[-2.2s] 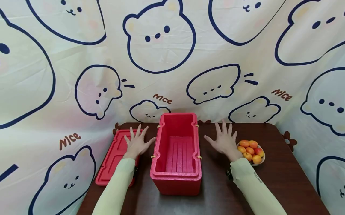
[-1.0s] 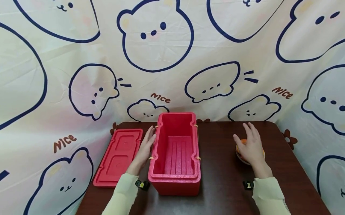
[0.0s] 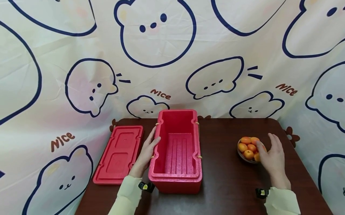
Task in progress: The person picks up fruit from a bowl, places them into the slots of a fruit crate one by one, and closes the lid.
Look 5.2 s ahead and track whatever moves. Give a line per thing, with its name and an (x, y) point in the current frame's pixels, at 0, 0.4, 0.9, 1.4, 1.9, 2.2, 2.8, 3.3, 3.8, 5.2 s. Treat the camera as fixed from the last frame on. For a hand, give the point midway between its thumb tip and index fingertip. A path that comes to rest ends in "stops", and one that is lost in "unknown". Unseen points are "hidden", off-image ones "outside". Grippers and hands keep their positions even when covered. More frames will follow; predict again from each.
orange apricot: (254, 140) (254, 140) (254, 140) (254, 140) (254, 140) (254, 140) (255, 139) (259, 137) (259, 131) (231, 116)
left hand: (155, 131) (155, 132) (155, 132) (155, 132) (155, 132) (155, 132) (154, 131) (154, 135) (154, 139) (154, 140)
right hand: (260, 137) (258, 140) (254, 139) (250, 137) (250, 139) (249, 138) (250, 139) (252, 136) (252, 130) (224, 115)

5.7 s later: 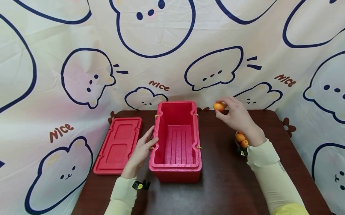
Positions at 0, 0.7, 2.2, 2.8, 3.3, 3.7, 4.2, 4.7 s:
orange apricot: (219, 107) (203, 107) (186, 114) (182, 116) (177, 115) (176, 117) (176, 120) (176, 120)
right hand: (213, 108) (197, 109) (181, 118) (176, 119) (171, 118) (170, 121) (169, 125) (170, 125)

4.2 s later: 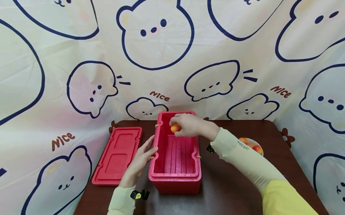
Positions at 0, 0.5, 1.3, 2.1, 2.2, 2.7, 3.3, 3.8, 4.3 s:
orange apricot: (176, 128) (176, 128) (172, 132) (171, 135) (170, 135) (188, 169) stops
right hand: (170, 133) (170, 133) (167, 136) (165, 140) (165, 139) (165, 139) (168, 137) (189, 122) (224, 114)

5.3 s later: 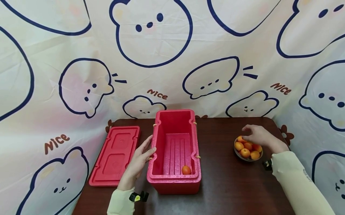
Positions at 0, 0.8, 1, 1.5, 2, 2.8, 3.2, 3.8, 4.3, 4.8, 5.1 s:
orange apricot: (241, 139) (242, 139) (242, 139) (242, 139) (243, 137) (239, 133) (235, 130) (227, 126) (222, 125) stops
right hand: (238, 135) (238, 139) (238, 139) (236, 138) (236, 136) (232, 131) (228, 129) (220, 126) (215, 124) stops

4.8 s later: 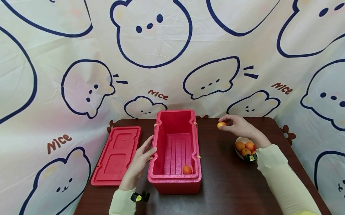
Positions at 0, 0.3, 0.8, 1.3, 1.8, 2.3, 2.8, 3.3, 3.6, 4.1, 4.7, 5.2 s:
orange apricot: (222, 125) (220, 125) (218, 124) (216, 125) (211, 123) (207, 121) (201, 121) (196, 122) (192, 122) (188, 121) (183, 121) (179, 121)
right hand: (216, 125) (214, 125) (212, 125) (209, 125) (205, 124) (200, 123) (195, 123) (189, 124) (185, 123) (182, 123) (176, 122) (173, 123)

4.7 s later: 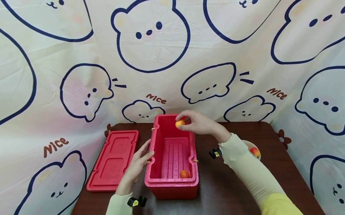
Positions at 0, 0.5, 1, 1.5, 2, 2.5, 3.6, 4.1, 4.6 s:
orange apricot: (181, 124) (177, 124) (174, 125) (171, 126) (167, 128) (166, 132) (171, 155) stops
right hand: (174, 126) (171, 126) (167, 127) (164, 128) (160, 130) (159, 134) (169, 128) (197, 116) (226, 117)

